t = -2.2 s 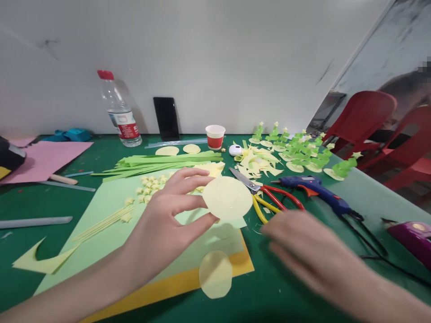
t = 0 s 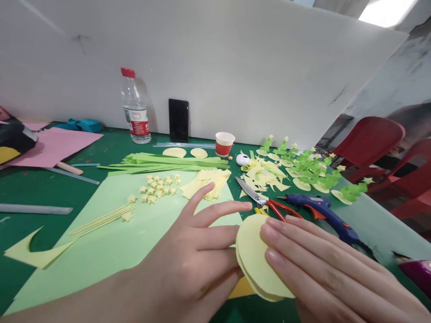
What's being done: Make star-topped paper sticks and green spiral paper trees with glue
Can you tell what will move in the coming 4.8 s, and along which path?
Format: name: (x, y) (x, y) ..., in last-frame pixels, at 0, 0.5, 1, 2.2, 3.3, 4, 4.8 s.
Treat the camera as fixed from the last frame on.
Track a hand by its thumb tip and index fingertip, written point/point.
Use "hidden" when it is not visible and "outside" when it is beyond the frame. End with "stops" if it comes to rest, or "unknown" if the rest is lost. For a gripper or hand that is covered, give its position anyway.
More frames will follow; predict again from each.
green spiral paper tree: hidden hidden hidden hidden (248, 239) (240, 243) (240, 258)
pale yellow paper disc: (264, 257) (263, 257) (261, 258) (258, 272) (236, 204) (234, 206) (232, 217)
left hand: (243, 259)/(259, 276) (244, 255)/(260, 272) (241, 259)/(258, 274) (238, 273)/(260, 285) (246, 236)/(251, 241) (224, 212)/(234, 188) (235, 243)/(247, 208)
right hand: (295, 277)/(260, 268) (297, 283)/(257, 270) (293, 289)/(257, 270) (285, 302)/(243, 271) (247, 258)/(246, 258) (238, 261)/(252, 272) (238, 285)/(249, 293)

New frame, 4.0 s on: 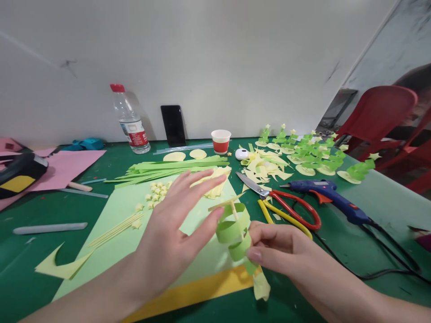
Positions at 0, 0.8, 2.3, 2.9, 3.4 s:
green spiral paper tree: (237, 237) (236, 250) (234, 268) (231, 279) (227, 288)
pale yellow paper disc: (228, 202) (225, 212) (215, 228) (212, 231) (214, 240)
left hand: (219, 209)/(226, 185) (225, 238)/(237, 202) (224, 222)/(238, 216) (224, 224)/(234, 222) (227, 229)/(237, 228)
right hand: (237, 253)/(253, 262) (238, 275)/(251, 282) (240, 296)/(262, 300) (245, 303)/(254, 307) (240, 316)/(247, 315)

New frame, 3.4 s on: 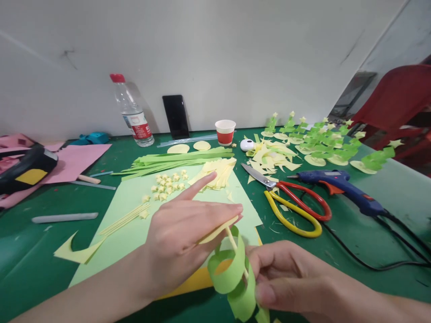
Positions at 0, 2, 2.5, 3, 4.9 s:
green spiral paper tree: (234, 276) (246, 272) (246, 238) (257, 185) hidden
pale yellow paper disc: (220, 230) hidden (232, 196) (248, 162) hidden
right hand: (249, 305)/(255, 302) (255, 285)/(250, 290) (245, 251)/(254, 265) (262, 199)/(272, 204) unknown

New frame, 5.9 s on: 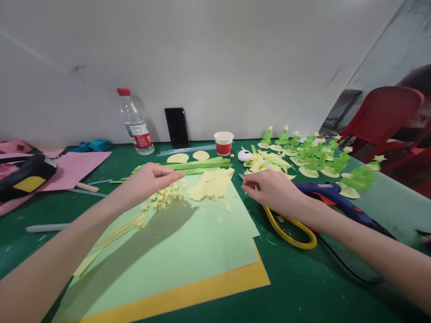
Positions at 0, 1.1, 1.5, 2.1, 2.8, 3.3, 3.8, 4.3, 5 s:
small yellow paper star: (143, 223) (143, 223) (144, 224) (146, 226) (182, 226) (223, 239) stops
thin yellow paper stick: hidden hidden hidden hidden hidden hidden (197, 256) (246, 233) (257, 276)
left hand: (185, 175)/(163, 188) (145, 193)/(146, 192) unknown
right hand: (240, 189)/(247, 189) (215, 217)/(224, 219) (215, 266)/(230, 264) unknown

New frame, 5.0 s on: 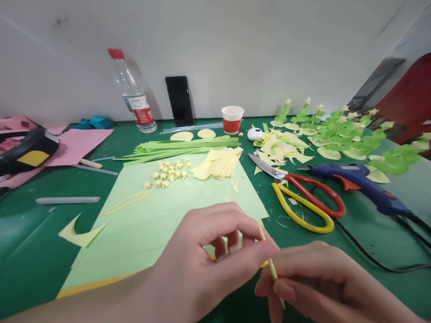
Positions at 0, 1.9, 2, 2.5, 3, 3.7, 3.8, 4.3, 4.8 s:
thin yellow paper stick: (271, 262) (262, 268) (253, 261) (268, 255) (266, 259) (263, 257) (260, 255) (260, 259) (260, 250)
left hand: (269, 239)/(269, 271) (259, 249)/(280, 280) (253, 238)/(261, 281) (258, 262)/(235, 287) (261, 269)/(237, 284) (257, 266)/(239, 286) (255, 265)/(234, 282) (262, 262)/(243, 289) (265, 256)/(240, 286)
right hand: (267, 290)/(249, 312) (254, 295)/outside (254, 293)/(245, 314) (273, 256)/(270, 269) (269, 258)/(264, 270) (274, 254)/(267, 266) (274, 249)/(268, 260) (263, 265)/(261, 276) (265, 255)/(261, 269)

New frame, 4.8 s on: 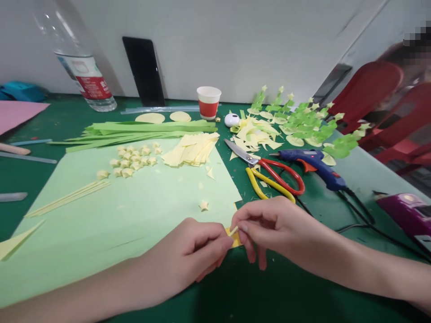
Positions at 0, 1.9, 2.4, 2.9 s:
blue hot glue gun: (313, 162) (376, 179) (369, 172) (360, 163)
left hand: (236, 238)/(210, 272) (230, 243)/(215, 281) (232, 249)/(215, 288) (232, 246)/(216, 285)
right hand: (236, 238)/(232, 252) (366, 201)/(373, 193) unknown

